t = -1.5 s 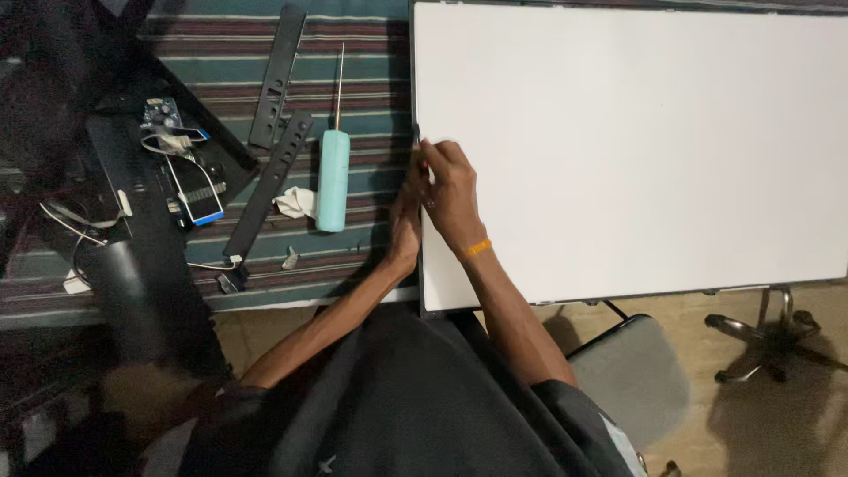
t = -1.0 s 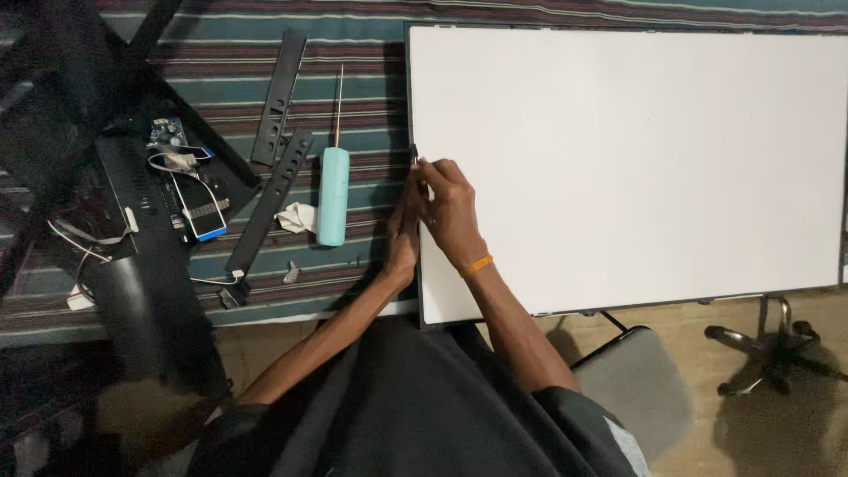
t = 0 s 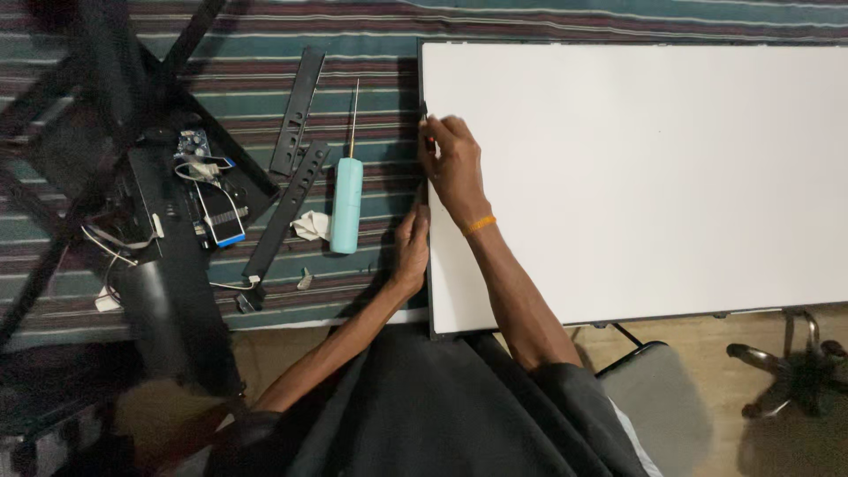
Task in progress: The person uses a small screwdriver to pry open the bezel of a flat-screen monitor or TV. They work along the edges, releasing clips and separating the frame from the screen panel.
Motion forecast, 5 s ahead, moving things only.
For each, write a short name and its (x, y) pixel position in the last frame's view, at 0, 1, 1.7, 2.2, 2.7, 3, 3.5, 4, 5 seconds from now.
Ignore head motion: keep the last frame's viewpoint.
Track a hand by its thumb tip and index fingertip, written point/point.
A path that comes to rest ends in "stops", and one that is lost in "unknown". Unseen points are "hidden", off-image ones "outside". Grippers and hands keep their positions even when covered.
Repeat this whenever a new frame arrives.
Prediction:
small metal pry tool with orange grip: (432, 138) (434, 121) (433, 85) (470, 169) (433, 248) (432, 242) (452, 265) (584, 301) (637, 250)
left hand: (424, 209)/(428, 188) (428, 210)/(429, 188) (430, 211)/(430, 189) (417, 114)/(408, 101) (397, 24)/(392, 28) (382, 18)/(363, 29) (356, 1)/(351, 11) (481, 193)/(472, 193) (642, 224)/(648, 238)
right hand: (424, 147)/(423, 130) (425, 113)/(424, 106) (426, 88)/(426, 73) (456, 163)/(461, 152) (423, 243)/(428, 235) (420, 243)/(424, 235) (441, 257)/(445, 249) (580, 293)/(584, 281) (832, 287)/outside

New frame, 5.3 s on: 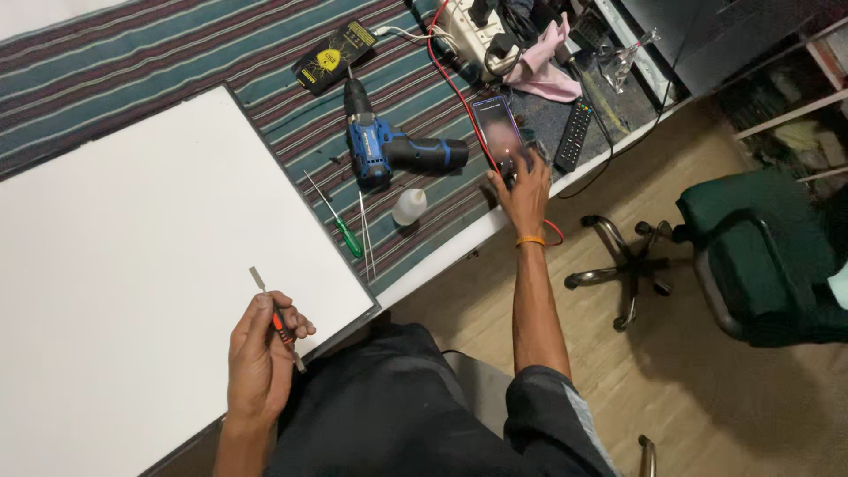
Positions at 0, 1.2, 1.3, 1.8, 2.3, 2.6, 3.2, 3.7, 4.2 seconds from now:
white screen panel with black frame: (113, 289) (113, 289) (113, 289) (113, 289) (113, 289) (113, 289) (155, 312) (132, 246) (141, 247)
small metal pry tool with orange grip: (277, 321) (294, 327) (296, 325) (331, 290) (301, 271) (223, 227) (108, 108) (202, 52) (328, 177)
left hand: (259, 299)/(285, 303) (273, 312)/(295, 310) (276, 311)/(299, 310) (310, 284)/(326, 276) (288, 266)/(305, 262) (184, 373)/(153, 368) (166, 428)/(180, 420) outside outside
right hand: (489, 173)/(512, 154) (497, 167)/(527, 146) (508, 157)/(536, 138) (365, 298)/(357, 275) (303, 279)/(279, 248) (216, 234)/(200, 224) (81, 115)/(107, 114) (177, 51)/(192, 60) (310, 168)/(304, 177)

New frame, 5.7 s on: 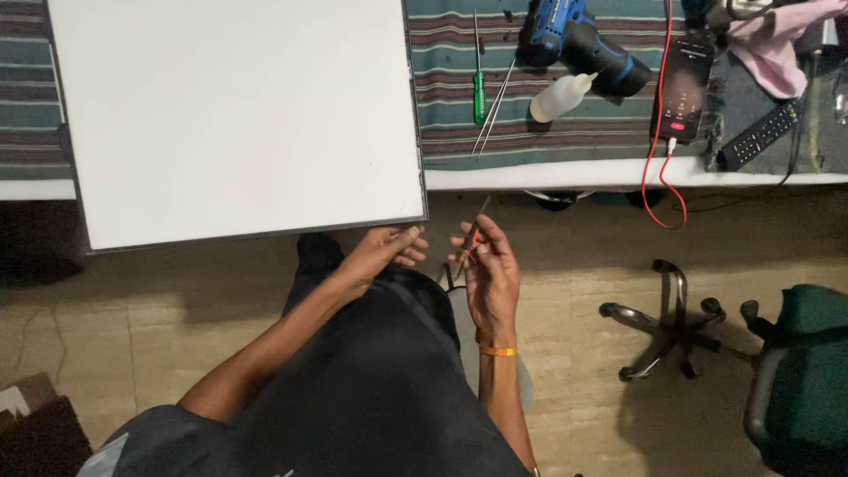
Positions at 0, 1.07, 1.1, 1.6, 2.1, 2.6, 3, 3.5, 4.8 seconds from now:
small metal pry tool with orange grip: (472, 240) (458, 244) (458, 245) (462, 261) (439, 259) (435, 257) (432, 248) (423, 241) (433, 246)
left hand: (415, 232)/(424, 235) (422, 208)/(422, 224) (421, 209)/(420, 227) (404, 216)/(420, 223) (417, 205)/(428, 203) (417, 208)/(429, 208) (414, 210)/(429, 211) (402, 211)/(412, 209) (413, 195)/(423, 195)
right hand: (482, 247)/(479, 225) (447, 232)/(439, 223) (445, 234)/(438, 225) (449, 248)/(455, 238) (431, 247)/(436, 237) (424, 243)/(430, 233) (421, 242)/(427, 232) (412, 233)/(419, 225) (422, 235)/(429, 223)

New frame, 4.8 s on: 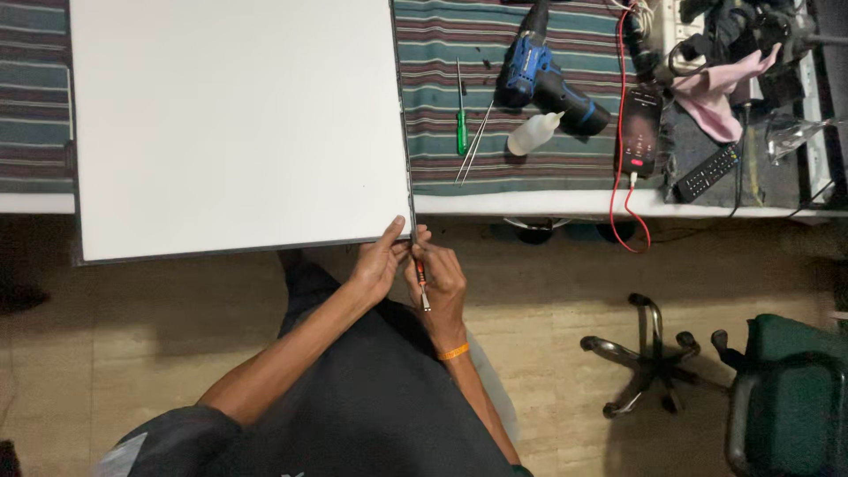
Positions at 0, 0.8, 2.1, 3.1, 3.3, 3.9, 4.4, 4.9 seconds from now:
small metal pry tool with orange grip: (419, 269) (420, 274) (416, 259) (453, 282) (455, 295) (439, 275) (414, 230) (412, 214)
left hand: (400, 222)/(409, 223) (402, 228)/(411, 228) (402, 230)/(407, 229) (404, 257)/(406, 246) (410, 264)/(418, 265) (399, 261)/(391, 280) (396, 232)/(402, 225) (397, 236)/(403, 233)
right hand: (408, 258)/(415, 246) (409, 257)/(414, 246) (403, 245)/(411, 233) (439, 266)/(441, 260) (436, 281)/(436, 276) (427, 261)/(435, 249) (407, 220)/(409, 199) (406, 207)/(408, 188)

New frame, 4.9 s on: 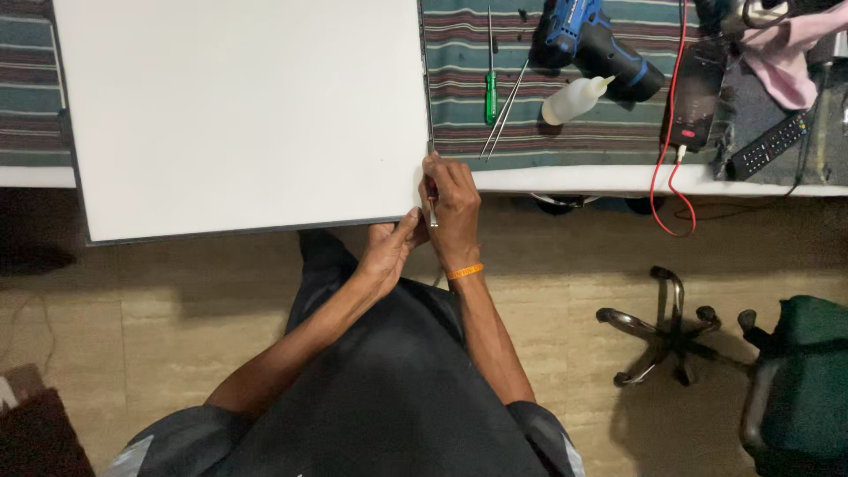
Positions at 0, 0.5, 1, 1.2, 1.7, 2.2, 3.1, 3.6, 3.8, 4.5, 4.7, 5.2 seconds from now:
small metal pry tool with orange grip: (432, 188) (433, 189) (437, 169) (441, 165) (440, 154) (442, 164) (475, 176) (512, 184) (500, 188) (440, 200) (437, 189) (436, 190)
left hand: (415, 210)/(421, 206) (415, 210)/(418, 216) (423, 144)/(420, 128) (423, 130)/(420, 122) (417, 119)/(421, 115) (421, 127)/(423, 115) (438, 133)/(428, 130) (451, 249)/(443, 235) (426, 254)/(436, 230) (414, 209)/(422, 201) stops
right hand: (425, 180)/(428, 160) (430, 176)/(432, 159) (445, 165)/(442, 154) (444, 162)/(441, 151) (442, 149)/(438, 140) (442, 155)/(437, 146) (467, 170)/(473, 156) (497, 186)/(500, 174) (483, 189)/(488, 177) (429, 194)/(436, 179) stops

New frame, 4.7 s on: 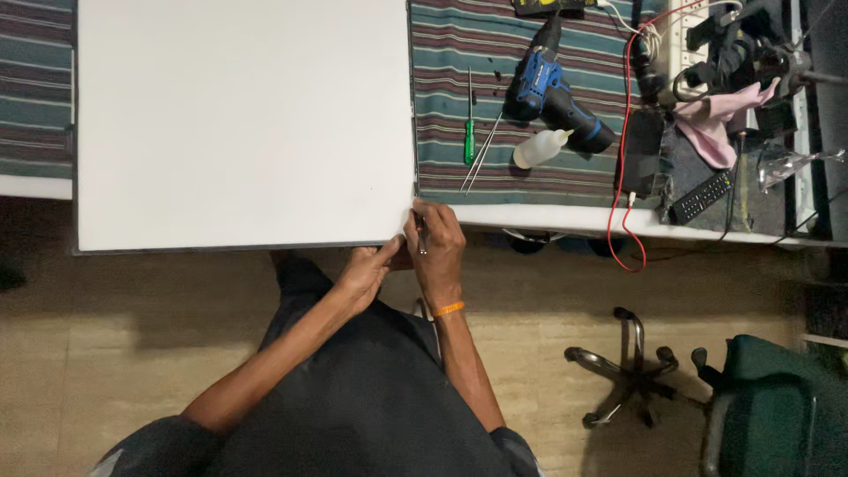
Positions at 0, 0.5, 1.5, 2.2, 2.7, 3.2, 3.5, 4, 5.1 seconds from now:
small metal pry tool with orange grip: (419, 220) (418, 221) (418, 212) (422, 207) (422, 204) (420, 205) (416, 201) (409, 188) (437, 220)
left hand: (396, 241)/(403, 232) (396, 243)/(405, 233) (396, 243)/(407, 239) (398, 244)/(407, 240) (398, 245)/(404, 244) (398, 244)/(401, 237) (405, 240)/(406, 252) (397, 160)/(393, 151) (405, 162)/(404, 155)
right hand: (409, 220)/(417, 207) (408, 222)/(414, 208) (409, 209)/(414, 199) (411, 209)/(416, 200) (410, 207)/(416, 199) (410, 200)/(415, 195) (407, 192)/(412, 186) (400, 181)/(408, 177) (429, 209)/(432, 203)

